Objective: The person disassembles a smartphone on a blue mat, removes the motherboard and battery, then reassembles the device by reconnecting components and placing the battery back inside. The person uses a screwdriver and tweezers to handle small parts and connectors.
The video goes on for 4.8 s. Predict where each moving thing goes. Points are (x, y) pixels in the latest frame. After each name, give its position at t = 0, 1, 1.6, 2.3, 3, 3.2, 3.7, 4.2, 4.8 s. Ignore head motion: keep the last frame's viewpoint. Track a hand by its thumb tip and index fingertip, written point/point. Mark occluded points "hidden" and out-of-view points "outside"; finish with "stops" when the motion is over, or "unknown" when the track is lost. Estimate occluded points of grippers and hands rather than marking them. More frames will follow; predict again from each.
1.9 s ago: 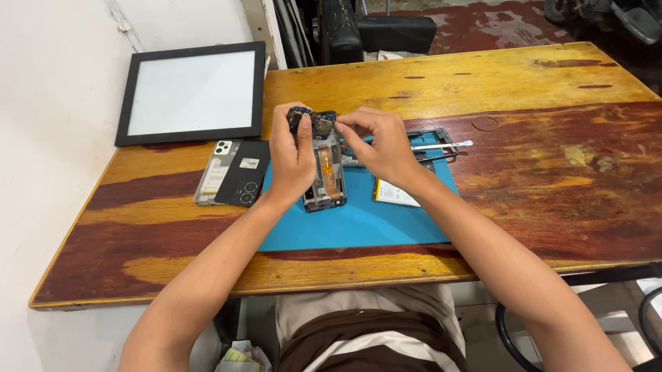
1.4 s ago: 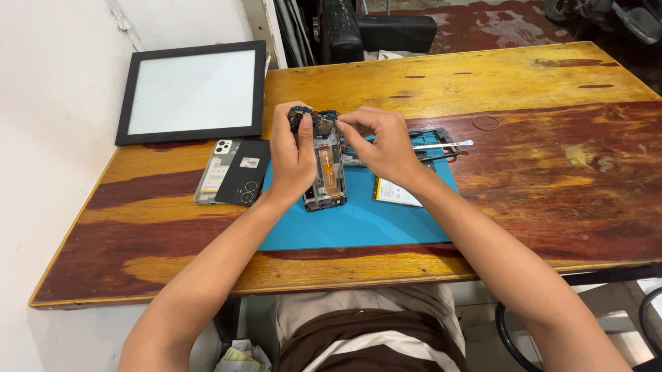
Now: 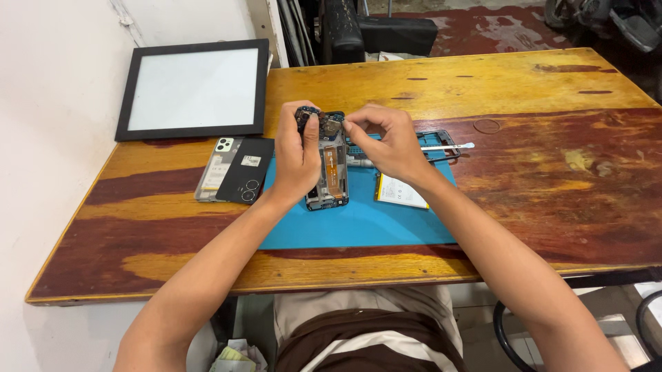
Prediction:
opened smartphone chassis: (327, 164) (330, 162) (330, 162) (329, 161) (330, 161) (329, 163) (331, 163) (334, 162) (336, 152)
blue phone motherboard: (320, 123) (329, 125) (329, 126) (327, 129) (328, 127) (327, 129) (325, 127) (329, 126) (331, 115)
left hand: (315, 116)/(314, 113) (302, 113)/(323, 112) (303, 110)/(316, 116) (323, 122)/(321, 111) (326, 124)/(315, 109) (326, 124)/(318, 110) (335, 136)/(321, 108) (332, 136)/(318, 106) (345, 143)/(340, 128)
right hand: (348, 126)/(342, 125) (349, 121)/(350, 127) (348, 121)/(351, 126) (347, 121)/(351, 124) (338, 147)/(341, 112) (346, 148)/(337, 114) (348, 145)/(342, 117) (349, 142)/(349, 99) (348, 133)/(351, 129)

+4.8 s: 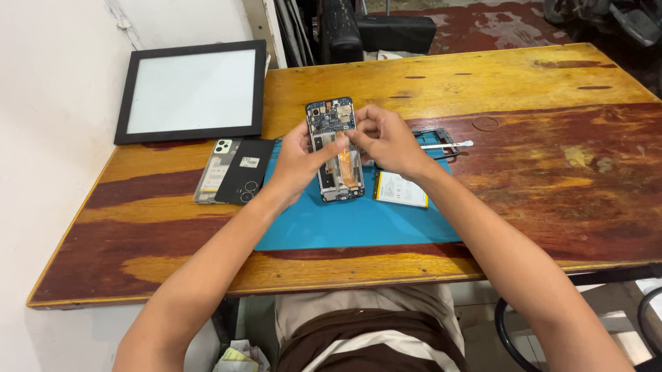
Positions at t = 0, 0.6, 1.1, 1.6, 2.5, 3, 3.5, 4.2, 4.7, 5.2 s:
opened smartphone chassis: (335, 151) (322, 146) (320, 146) (324, 144) (323, 143) (324, 142) (323, 143) (323, 143) (326, 146) (329, 146)
blue phone motherboard: (330, 115) (316, 109) (317, 110) (324, 110) (323, 108) (324, 107) (323, 108) (324, 108) (328, 112) (330, 112)
left hand: (344, 143)/(339, 128) (329, 130)/(323, 119) (331, 131)/(321, 114) (336, 133)/(327, 113) (335, 131)/(325, 110) (335, 131)/(326, 110) (335, 130)/(325, 109) (335, 131)/(326, 110) (338, 137)/(330, 109) (340, 136)/(332, 115)
right hand: (347, 132)/(350, 128) (345, 139)/(342, 132) (347, 127)/(339, 132) (353, 119)/(346, 122) (351, 118)/(346, 122) (351, 118)/(346, 120) (350, 119)/(346, 121) (351, 118)/(346, 123) (355, 118)/(353, 127) (344, 129)/(352, 128)

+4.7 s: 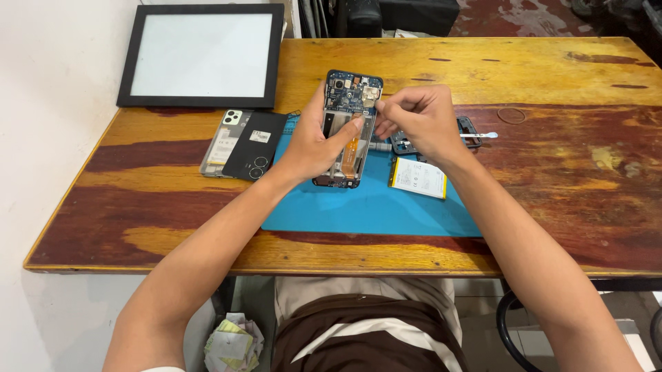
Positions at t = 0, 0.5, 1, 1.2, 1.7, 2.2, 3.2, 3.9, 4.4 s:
opened smartphone chassis: (346, 130) (350, 131) (350, 134) (349, 134) (343, 125) (332, 116) (322, 116) (325, 177) (328, 185)
blue phone motherboard: (353, 93) (355, 94) (360, 100) (358, 99) (344, 84) (332, 73) (301, 90) (297, 173) (300, 177)
left hand: (361, 121)/(356, 90) (363, 121)/(356, 97) (363, 130)/(359, 96) (363, 128)/(351, 89) (356, 112)/(346, 87) (344, 102)/(336, 82) (330, 99)/(319, 90) (299, 202)/(314, 157) (299, 207)/(314, 164)
right hand: (380, 102)/(378, 112) (368, 113)/(377, 113) (367, 117)/(363, 105) (363, 117)/(362, 110) (361, 116)/(363, 115) (341, 167)/(343, 167) (331, 169)/(345, 98) (348, 208)/(337, 152) (349, 222)/(342, 162)

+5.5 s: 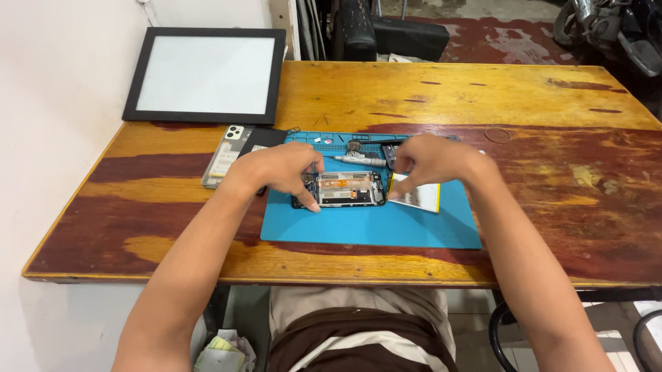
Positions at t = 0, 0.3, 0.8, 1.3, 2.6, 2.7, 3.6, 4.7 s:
opened smartphone chassis: (338, 190) (339, 190) (341, 189) (340, 191) (342, 182) (342, 180) (354, 164) (379, 150)
blue phone motherboard: (306, 188) (306, 193) (312, 188) (308, 193) (311, 171) (311, 169) (332, 143) hidden
left hand: (312, 214)/(315, 174) (327, 214)/(345, 174) (327, 212)/(346, 198) (321, 211)/(337, 195) (312, 194)/(330, 152) (313, 193)/(331, 152) (328, 196)/(327, 191) (375, 176)/(379, 178)
right hand: (395, 200)/(402, 175) (419, 211)/(428, 185) (416, 210)/(415, 174) (413, 210)/(413, 168) (372, 204)/(374, 150) (360, 211)/(358, 144) (362, 197)/(360, 162) (397, 181)/(366, 152)

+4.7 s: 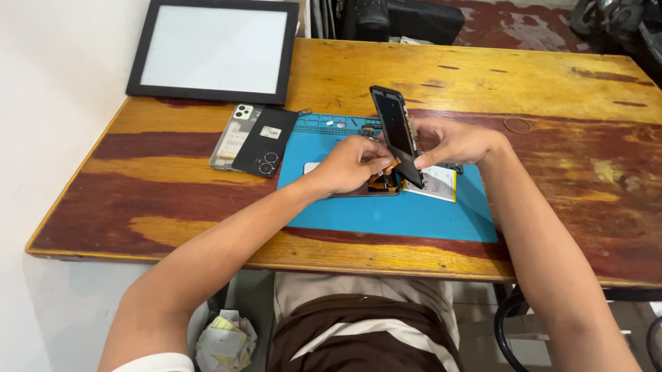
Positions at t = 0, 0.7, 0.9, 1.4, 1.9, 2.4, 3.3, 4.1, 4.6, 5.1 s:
opened smartphone chassis: (397, 136) (382, 144) (379, 147) (362, 162) (363, 166) stops
blue phone motherboard: hidden (369, 120) (363, 124) (334, 155) (335, 162) (333, 167) stops
left hand: (392, 163)/(395, 166) (383, 167)/(386, 168) (377, 170)/(385, 158) (338, 101)/(349, 138) (353, 118)/(370, 152) (353, 140)/(366, 151) (352, 142)/(362, 156) (354, 144)/(359, 151) (355, 144)/(366, 147) (357, 142)/(367, 146)
right hand: (416, 168)/(383, 137) (394, 185)/(381, 143) (391, 189)/(379, 141) (378, 200)/(368, 140) (383, 202)/(371, 142) (402, 191)/(395, 177) (396, 182)/(391, 174) (405, 175)/(413, 168) (410, 186)/(403, 176) (412, 181)/(407, 172)

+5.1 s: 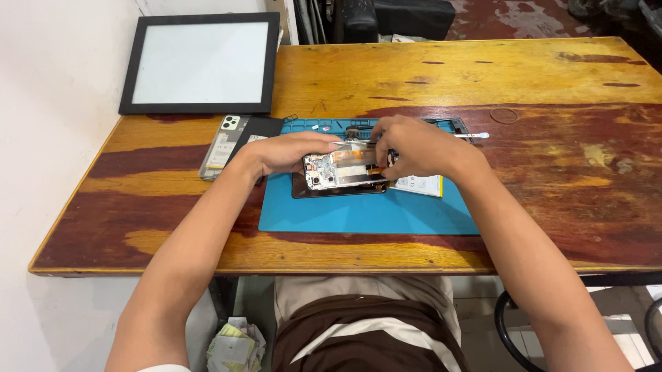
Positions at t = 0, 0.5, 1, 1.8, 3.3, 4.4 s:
opened smartphone chassis: (346, 166) (340, 169) (339, 177) (335, 179) stops
blue phone motherboard: (319, 170) (307, 168) (308, 175) (305, 185) stops
left hand: (336, 144)/(348, 147) (322, 182)/(332, 150) (313, 200)/(325, 157) (324, 199)/(344, 156) (319, 180)/(316, 161) (315, 178)/(317, 163)
right hand: (392, 179)/(386, 169) (382, 177)/(383, 162) (363, 170)/(360, 159) (347, 184)/(335, 181) (341, 185)/(322, 186) (341, 183)/(319, 185)

